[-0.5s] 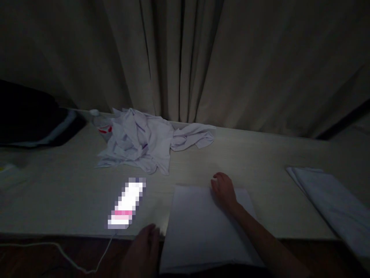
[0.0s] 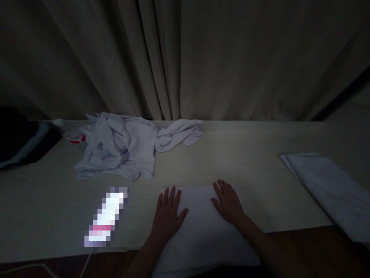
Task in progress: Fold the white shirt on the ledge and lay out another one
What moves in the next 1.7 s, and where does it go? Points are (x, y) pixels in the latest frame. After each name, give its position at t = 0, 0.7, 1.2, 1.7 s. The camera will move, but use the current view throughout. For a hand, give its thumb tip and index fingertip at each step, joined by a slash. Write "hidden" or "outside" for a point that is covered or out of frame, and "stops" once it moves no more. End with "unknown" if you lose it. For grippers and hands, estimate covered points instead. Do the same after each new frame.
folded white shirt: (201, 228) (202, 218) (202, 218) (198, 222)
left hand: (185, 208)/(180, 190) (179, 231)/(176, 209) (152, 239)/(151, 242) (149, 257)/(148, 253)
right hand: (213, 198)/(214, 183) (219, 217)/(219, 197) (251, 223)/(252, 214) (247, 230)/(243, 224)

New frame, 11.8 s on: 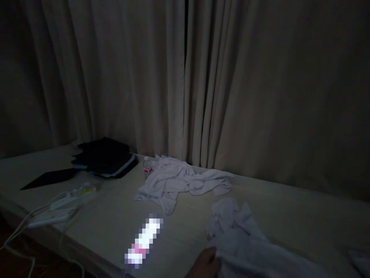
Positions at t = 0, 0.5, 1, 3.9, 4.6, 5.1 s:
white collared button-up shirt: (249, 247) (225, 255) (206, 261) hidden outside outside

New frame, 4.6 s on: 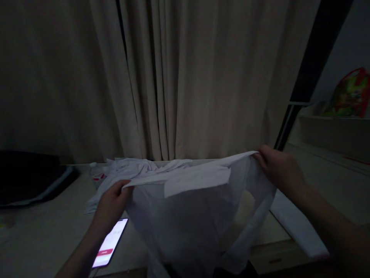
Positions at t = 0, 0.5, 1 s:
white collared button-up shirt: (194, 224) (199, 209) (203, 198)

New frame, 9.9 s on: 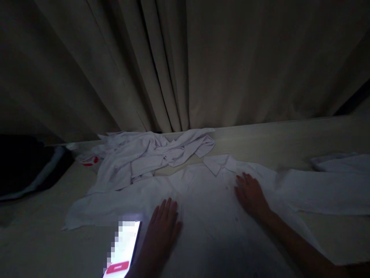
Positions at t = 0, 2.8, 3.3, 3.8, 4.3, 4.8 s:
white collared button-up shirt: (217, 224) (254, 230) (246, 232) (242, 237) (231, 220) (225, 212)
left hand: (177, 224)/(177, 205) (184, 219)/(183, 213) (175, 214)/(177, 210) (174, 208)/(173, 220) (169, 211)/(171, 212) (191, 228)/(183, 209)

